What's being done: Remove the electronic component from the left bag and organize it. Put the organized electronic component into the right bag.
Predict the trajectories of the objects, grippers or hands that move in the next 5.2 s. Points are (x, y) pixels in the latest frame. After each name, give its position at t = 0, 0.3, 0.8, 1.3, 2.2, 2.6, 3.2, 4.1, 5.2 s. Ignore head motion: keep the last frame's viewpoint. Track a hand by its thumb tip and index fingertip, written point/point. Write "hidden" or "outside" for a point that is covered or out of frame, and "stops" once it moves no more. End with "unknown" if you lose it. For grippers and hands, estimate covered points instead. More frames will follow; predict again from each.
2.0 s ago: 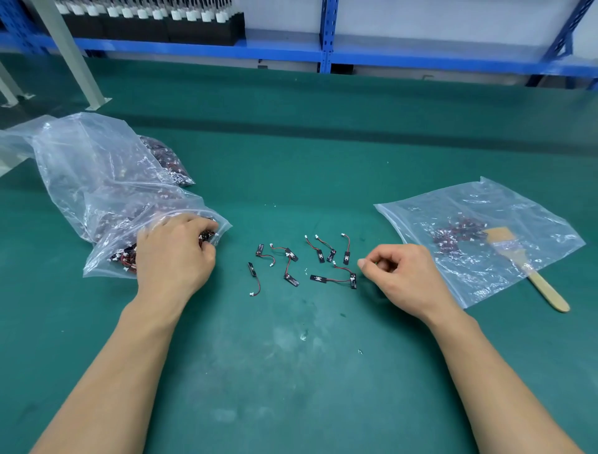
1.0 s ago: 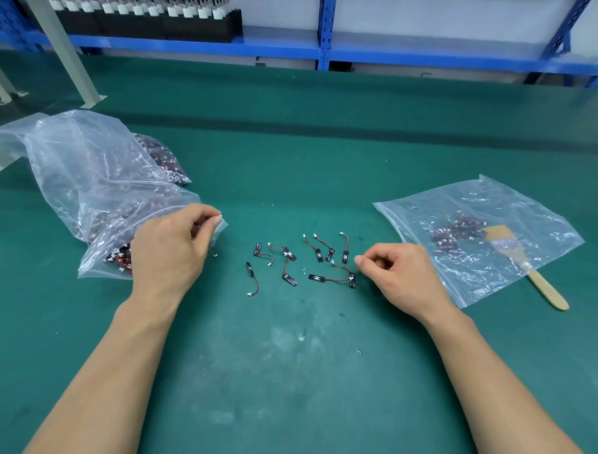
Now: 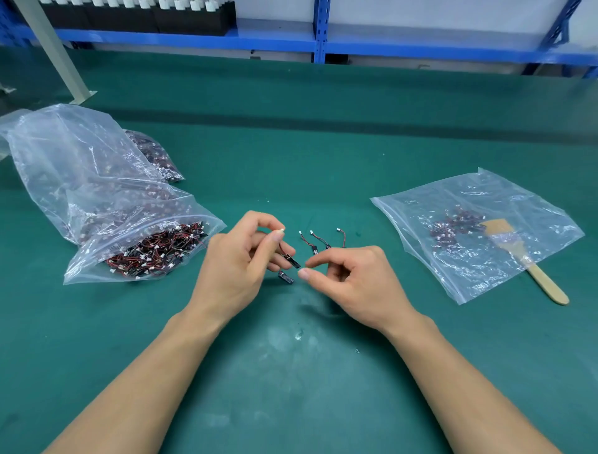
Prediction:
small black wired component: (290, 257) (297, 259) (353, 242) (358, 267) (363, 276) stops
left hand: (278, 231)/(281, 231) (289, 235)/(291, 237) (248, 220)/(250, 230) (232, 214)/(235, 222) (234, 217)/(237, 223) (234, 214)/(237, 223) (218, 215)/(224, 227) (233, 274)/(260, 233) (326, 295)/(321, 231)
right hand: (303, 271)/(308, 269) (305, 265)/(306, 275) (356, 252)/(365, 266) (361, 271)/(379, 287) (367, 255)/(384, 277) (367, 253)/(383, 276) (381, 244)/(391, 268) (398, 251)/(413, 231) (398, 245)/(391, 238)

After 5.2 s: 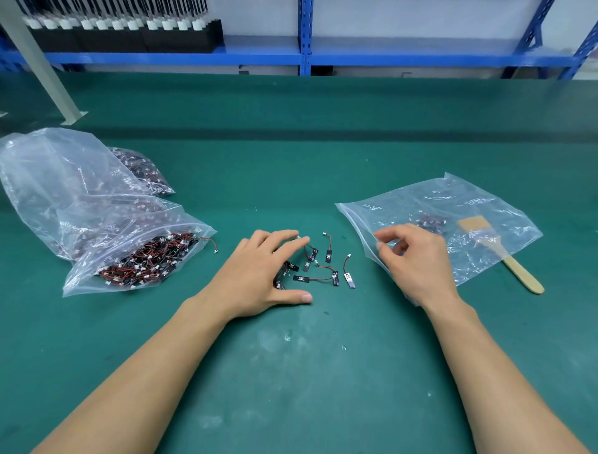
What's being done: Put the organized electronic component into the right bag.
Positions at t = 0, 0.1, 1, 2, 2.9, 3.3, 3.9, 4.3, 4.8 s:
clear zip bag with a few components: (441, 231) (440, 231) (438, 230) (437, 227) (431, 227) (433, 227) (428, 227) (427, 228) (422, 229)
larger bunch of wired components: (315, 265) (315, 265) (319, 255) (326, 255) (357, 253) (371, 251) (369, 245) (367, 247) (364, 249)
small bunch of wired components: (252, 270) (252, 270) (252, 270) (252, 270) (252, 270) (252, 270) (252, 270) (252, 270) (276, 266)
left hand: (313, 296)/(307, 236) (318, 294)/(311, 234) (336, 273)/(326, 245) (335, 263)/(316, 260) (362, 237)/(346, 237) (372, 235)/(364, 241) (357, 240)/(365, 227) (365, 240)/(363, 223) (297, 295)/(294, 254)
right hand: (381, 246)/(374, 239) (381, 245)/(374, 239) (381, 243)/(373, 238) (381, 242)/(375, 237) (378, 234)/(373, 228) (376, 231)/(373, 227) (377, 232)/(372, 228) (378, 233)/(373, 229) (375, 237)/(371, 232)

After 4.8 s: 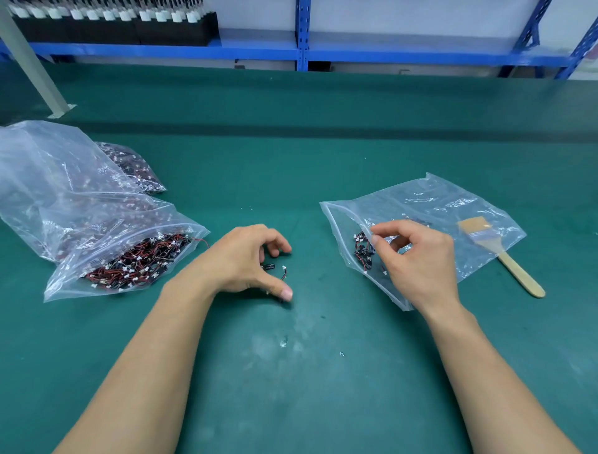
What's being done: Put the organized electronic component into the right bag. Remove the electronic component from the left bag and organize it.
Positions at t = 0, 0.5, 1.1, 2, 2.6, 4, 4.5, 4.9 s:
small bunch of wired components: (271, 270) (278, 269) (285, 260) (305, 250) (362, 241) hidden hidden hidden
left hand: (292, 298)/(290, 256) (282, 280)/(288, 264) (297, 275)/(292, 246) (316, 264)/(316, 256) (357, 250)/(359, 223) (318, 254)/(321, 245) (259, 252)/(256, 257) (192, 240)/(194, 235)
right hand: (374, 238)/(369, 234) (373, 238)/(368, 235) (372, 239)/(367, 236) (373, 238)/(367, 234) (379, 233)/(375, 228) (355, 252)/(358, 246) (350, 250)/(347, 251) (301, 258)/(301, 264)

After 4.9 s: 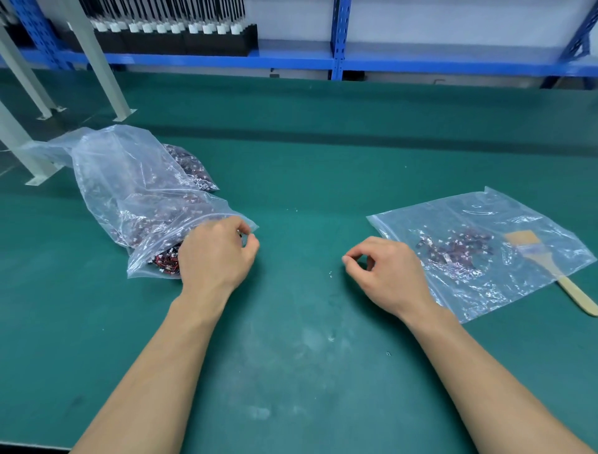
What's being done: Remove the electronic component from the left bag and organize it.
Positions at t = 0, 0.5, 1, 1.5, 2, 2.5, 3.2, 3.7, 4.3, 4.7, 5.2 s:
small black wired component: hidden hidden (268, 236) (282, 248) (280, 254) stops
small black wired component: hidden hidden hidden hidden hidden hidden hidden (230, 229) (239, 222) (281, 237) (293, 250)
left hand: (248, 235)/(249, 231) (246, 240)/(247, 235) (261, 235)/(263, 234) (279, 251)/(281, 250) (277, 245)/(276, 245) (232, 238)/(237, 223) (235, 239)/(238, 231) (241, 224)/(245, 222) (234, 213)/(235, 209) (277, 235)/(282, 230) (312, 257)/(307, 251)
right hand: (347, 259)/(347, 264) (370, 252)/(372, 261) (370, 252)/(370, 260) (369, 253)/(369, 261) stops

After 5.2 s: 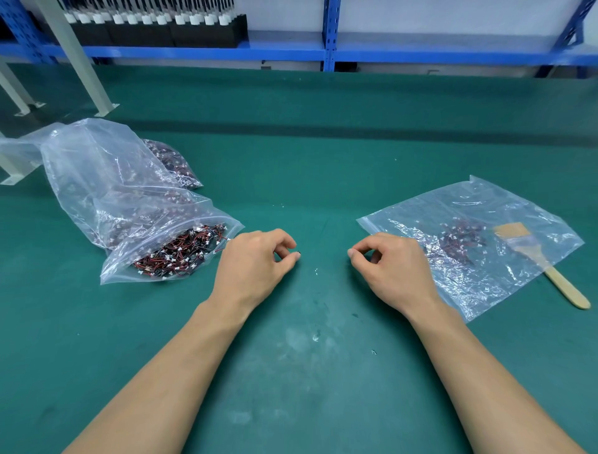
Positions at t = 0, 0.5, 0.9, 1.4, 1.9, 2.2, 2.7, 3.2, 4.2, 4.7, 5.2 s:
small black wired component: (277, 248) (289, 260) stops
small black wired component: hidden hidden hidden (232, 255) (240, 251) (254, 244) (321, 262) stops
left hand: (298, 255)/(291, 248) (270, 239)/(270, 239) (219, 269)/(248, 244) (222, 256)/(242, 244) (232, 245)/(245, 239) (240, 239)/(257, 226) (315, 255)/(332, 240) (307, 252)/(327, 236) (209, 231)/(219, 218) (219, 230)/(219, 227) (218, 210)/(215, 210)

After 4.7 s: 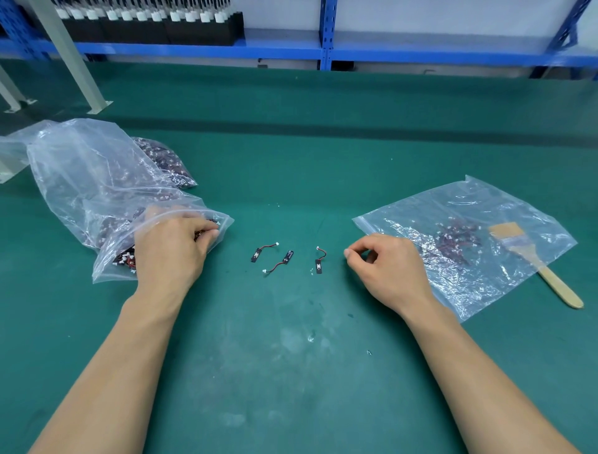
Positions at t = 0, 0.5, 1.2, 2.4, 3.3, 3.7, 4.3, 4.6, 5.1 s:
small black wired component: hidden hidden (224, 255) (298, 263) (305, 264) (316, 252) (343, 260) (341, 261) hidden
small black wired component: hidden (212, 230) (214, 238) (278, 264) (280, 269) (289, 266) (284, 264) (284, 264) (301, 273)
left hand: (213, 229)/(213, 227) (212, 210)/(209, 210) (211, 203)/(209, 203) (287, 224)/(284, 224) (297, 241)/(285, 239) (294, 237)/(279, 239) (283, 230)/(272, 232) (286, 232)/(274, 234) (307, 247)/(293, 245)
right hand: (348, 251)/(348, 259) (348, 251)/(348, 259) (348, 250)/(347, 260) (294, 277)/(293, 270) (311, 262)/(308, 256) (322, 255)/(320, 249) (342, 258)/(342, 266) (340, 258)/(343, 261) (305, 268)/(308, 266)

